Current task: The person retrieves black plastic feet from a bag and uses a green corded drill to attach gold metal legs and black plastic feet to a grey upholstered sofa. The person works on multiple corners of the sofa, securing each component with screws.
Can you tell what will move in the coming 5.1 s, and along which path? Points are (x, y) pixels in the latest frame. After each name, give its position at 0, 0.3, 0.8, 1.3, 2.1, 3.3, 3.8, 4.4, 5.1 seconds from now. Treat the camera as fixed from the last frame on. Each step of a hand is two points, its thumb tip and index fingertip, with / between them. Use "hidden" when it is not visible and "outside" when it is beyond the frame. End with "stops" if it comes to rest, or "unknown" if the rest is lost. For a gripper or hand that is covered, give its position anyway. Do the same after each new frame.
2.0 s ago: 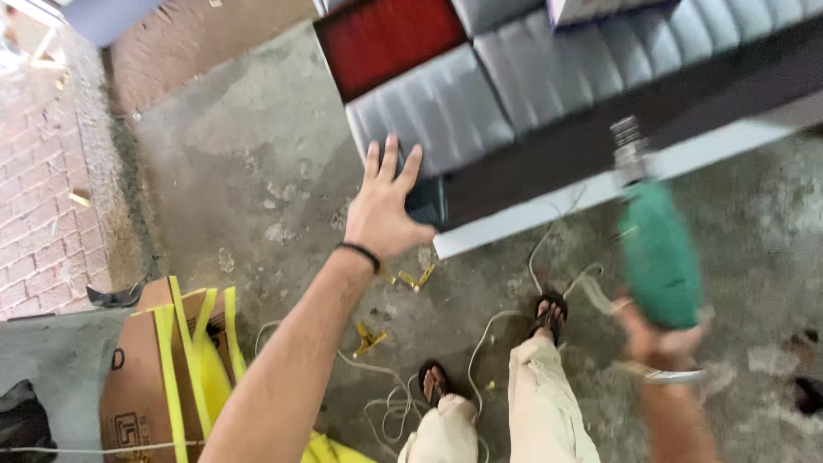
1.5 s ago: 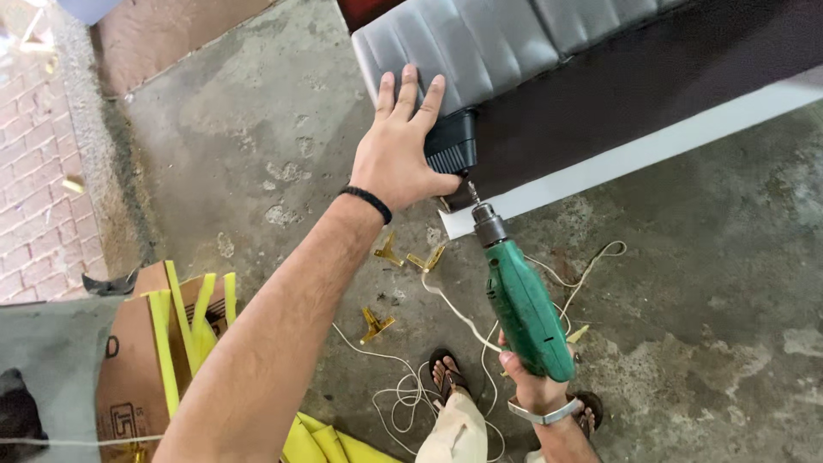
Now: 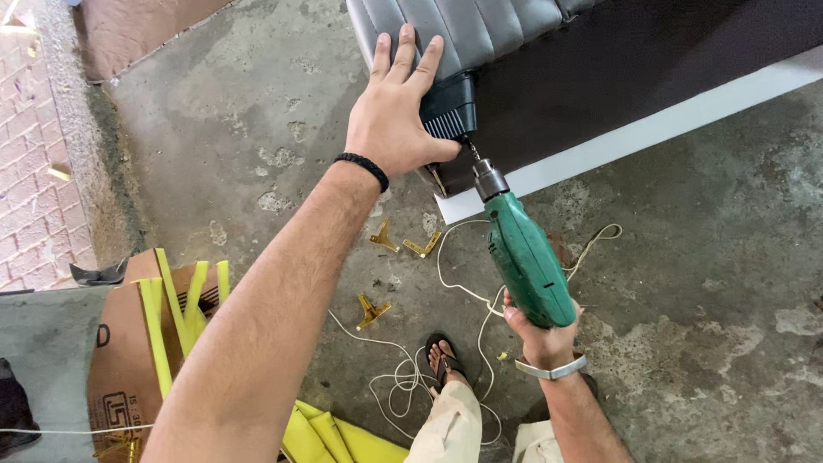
green corded drill: (523, 248) (534, 254) (526, 253) (517, 257) (511, 250) (509, 243) (528, 274) (526, 298) (522, 375)
left hand: (444, 148)/(436, 39) (446, 148)/(437, 37) (445, 148)/(436, 38) (445, 150)/(434, 38) (442, 158)/(432, 44) (433, 169)/(435, 50) (435, 159)/(424, 47) (472, 205)/(491, 215) (523, 290)/(521, 309)
right hand: (514, 310)/(516, 281) (521, 316)/(524, 285) (515, 314)/(517, 291) (507, 328)/(513, 261) (501, 297)/(504, 275) (501, 289)/(505, 265) (520, 330)/(527, 305) (513, 351)/(524, 319) (519, 410)/(533, 364)

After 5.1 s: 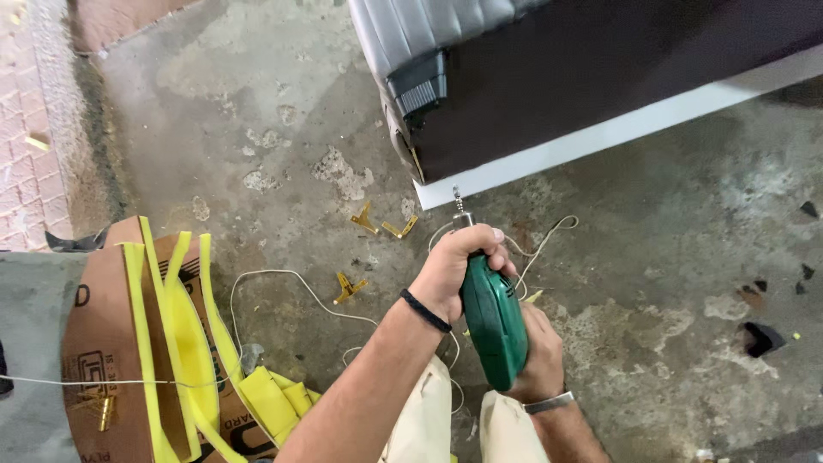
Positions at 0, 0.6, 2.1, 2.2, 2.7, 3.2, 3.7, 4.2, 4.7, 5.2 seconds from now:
green corded drill: (490, 306) outside outside outside outside outside (479, 455) (475, 395) (493, 259) (479, 237)
left hand: (495, 232)/(492, 248) (513, 322)/(554, 368) (413, 301)/(451, 352) (425, 300)/(458, 352) (427, 294)/(460, 349) (530, 408)/(527, 424) (474, 353)/(468, 372) (464, 302)/(459, 316) (432, 166)/(396, 138) (431, 138)/(389, 101)
right hand: (486, 341)/(499, 304) outside/(605, 455) outside/(560, 455) outside/(557, 462) outside outside outside (523, 451)/(533, 431) (493, 321)/(507, 282) (480, 292)/(488, 256)

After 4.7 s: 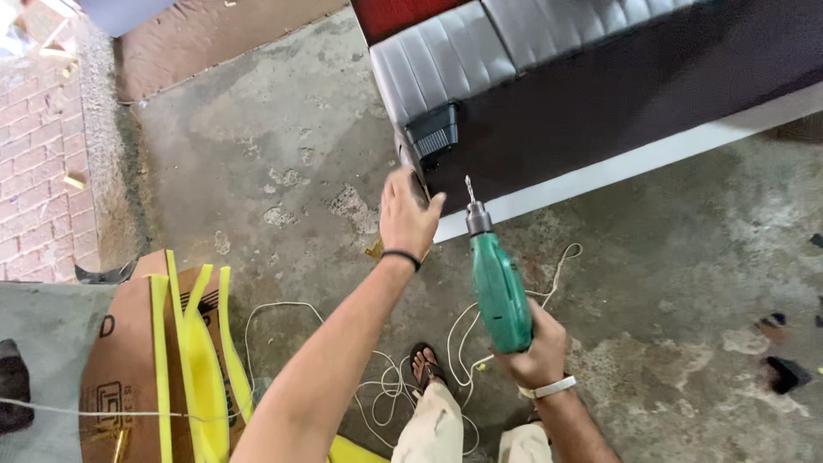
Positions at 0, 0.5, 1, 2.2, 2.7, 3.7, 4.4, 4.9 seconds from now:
green corded drill: (496, 279) (483, 261) (483, 237) (482, 237) (484, 233) (505, 275) (478, 288) (486, 275)
left hand: (439, 195)/(406, 171) (438, 172)/(401, 140) (441, 175)/(428, 105) (444, 183)/(434, 109) (441, 183)/(432, 109) (433, 169)/(410, 116) (483, 231)/(478, 242) (464, 198)/(478, 212)
right hand: (498, 338)/(510, 301) (485, 313)/(492, 279) (482, 281)/(490, 258) (485, 271)/(491, 255) (484, 270)/(489, 251) (498, 312)/(507, 287) (487, 333)/(501, 288) (492, 320)/(511, 280)

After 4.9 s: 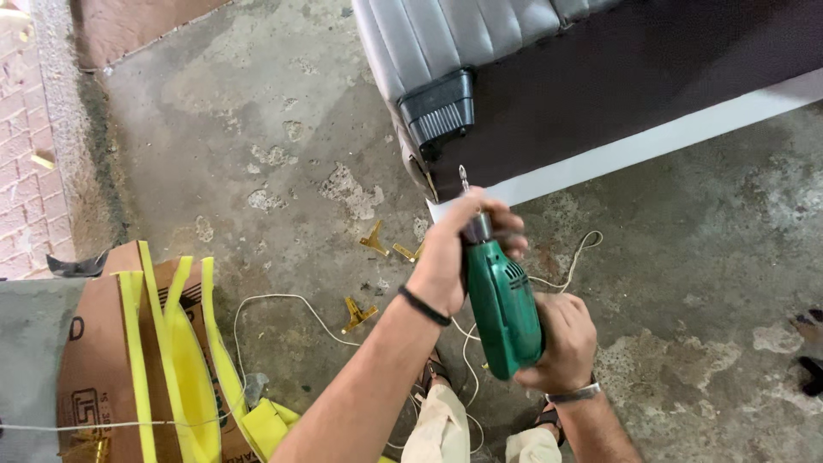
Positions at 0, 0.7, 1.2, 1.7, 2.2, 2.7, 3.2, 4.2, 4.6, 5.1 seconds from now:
green corded drill: (498, 292) (512, 344) (520, 343) (515, 347) (509, 350) (491, 336) (483, 338) (493, 357) (497, 379) (521, 438)
left hand: (472, 195)/(490, 212) (538, 266)/(520, 281) (489, 229)/(519, 251) (482, 229)/(511, 253) (478, 230)/(497, 258) (449, 214)/(469, 238) (443, 223)/(461, 245) (448, 239)/(469, 261) (447, 228)/(467, 260) (445, 201)/(476, 256)
right hand: (504, 341)/(528, 294) (509, 352)/(522, 327) (514, 357)/(527, 335) (509, 367)/(528, 334) (501, 384)/(518, 326) (494, 368)/(513, 322) (494, 375)/(511, 330) (497, 386)/(519, 344) (512, 423)/(534, 363) outside/(563, 409)

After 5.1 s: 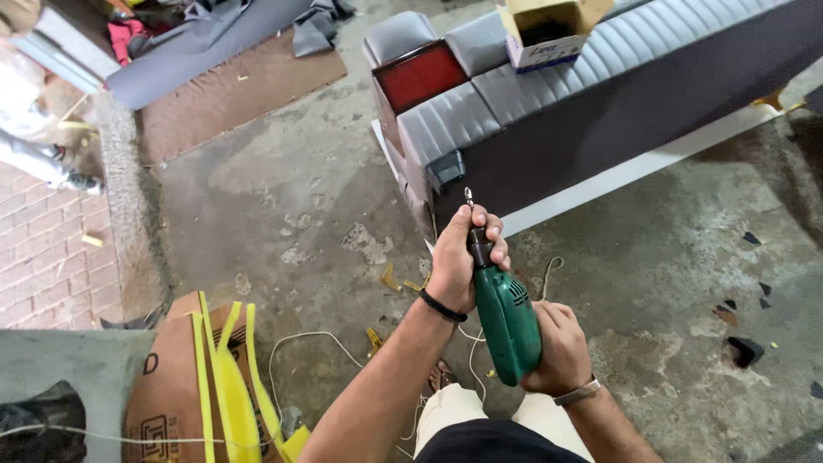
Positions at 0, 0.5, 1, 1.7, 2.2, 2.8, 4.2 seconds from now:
green corded drill: (503, 311) (542, 259) (560, 221) (518, 175) (514, 173) (516, 177) (507, 186)
left hand: (462, 204)/(476, 222) (491, 158)/(511, 172) (509, 130)/(526, 143) (478, 85)/(491, 95) (475, 84)/(488, 94) (468, 77)/(486, 87) (502, 127)/(496, 137)
right hand: (515, 351)/(523, 307) (545, 298)/(552, 256) (565, 273)/(572, 215) (534, 225)/(541, 182) (533, 226)/(539, 181) (530, 227)/(540, 182) (520, 217)/(535, 188)

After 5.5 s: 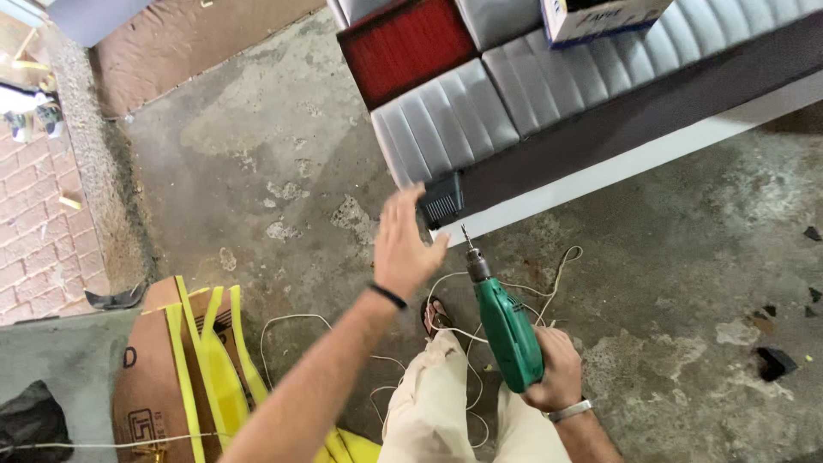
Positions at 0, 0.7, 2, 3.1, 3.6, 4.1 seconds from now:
green corded drill: (504, 323) (498, 306) (494, 290) (493, 288) (501, 314) (485, 319)
left hand: (447, 233)/(418, 185) (441, 243)/(435, 163) (443, 240)/(438, 161) (439, 243)/(436, 161) (439, 236)/(436, 162) (457, 254)/(472, 259)
right hand: (515, 365)/(527, 326) (501, 345)/(510, 312) (498, 330)/(498, 302) (496, 326)/(496, 303) (503, 348)/(507, 319) (490, 357)/(496, 331)

